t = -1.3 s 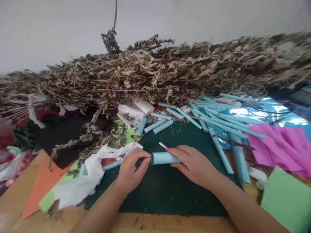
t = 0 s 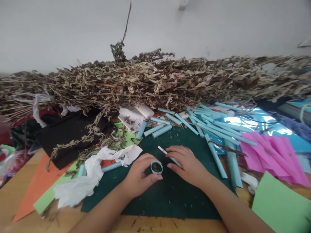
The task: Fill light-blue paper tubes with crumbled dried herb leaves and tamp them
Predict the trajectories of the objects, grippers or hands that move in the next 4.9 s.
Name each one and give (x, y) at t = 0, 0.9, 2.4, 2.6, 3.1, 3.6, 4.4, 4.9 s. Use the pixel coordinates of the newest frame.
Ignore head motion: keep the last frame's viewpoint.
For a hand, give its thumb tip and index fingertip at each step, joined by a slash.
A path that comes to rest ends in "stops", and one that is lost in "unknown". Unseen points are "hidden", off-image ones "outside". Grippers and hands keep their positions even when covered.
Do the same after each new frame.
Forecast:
wide light-blue paper tube: (156, 168) (157, 172) (131, 171) hidden hidden hidden hidden hidden
left hand: (162, 177)/(161, 167) (158, 182)/(159, 167) (50, 114)/(54, 111) (52, 104)/(54, 97) (63, 101)/(60, 94) (80, 84)/(82, 72) (71, 78)/(65, 65) (55, 90)/(56, 96)
right hand: (169, 165)/(166, 158) (179, 152)/(174, 148) (131, 62)/(133, 51) (95, 78)/(98, 72) (93, 69)/(98, 67) (121, 84)/(122, 84) (113, 75)/(113, 78) (112, 74)/(111, 76)

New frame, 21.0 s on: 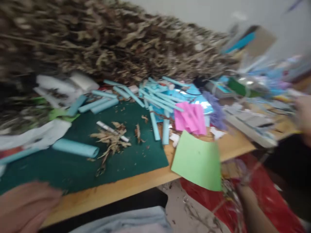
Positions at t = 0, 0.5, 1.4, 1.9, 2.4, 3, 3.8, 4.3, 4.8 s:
wide light-blue paper tube: (75, 148) (75, 148) (87, 149) (66, 152) (46, 150) (44, 146) (54, 142) outside outside
handful of dried herb leaves: (111, 141) (111, 141) (105, 151) (104, 134) (106, 137) (98, 141) (105, 136) (93, 140) hidden

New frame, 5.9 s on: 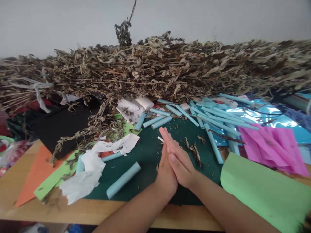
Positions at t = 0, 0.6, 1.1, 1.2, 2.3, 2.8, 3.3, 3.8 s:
handful of dried herb leaves: hidden (159, 154) (154, 151) (154, 151) (150, 150) (171, 145) (172, 146) (172, 149)
right hand: (170, 154)/(163, 133) (164, 151)/(159, 134) (163, 152)/(166, 155) (164, 151)/(168, 158) (184, 138)/(185, 144) (176, 146)/(175, 151) (174, 144)/(181, 155) (176, 142)/(180, 153)

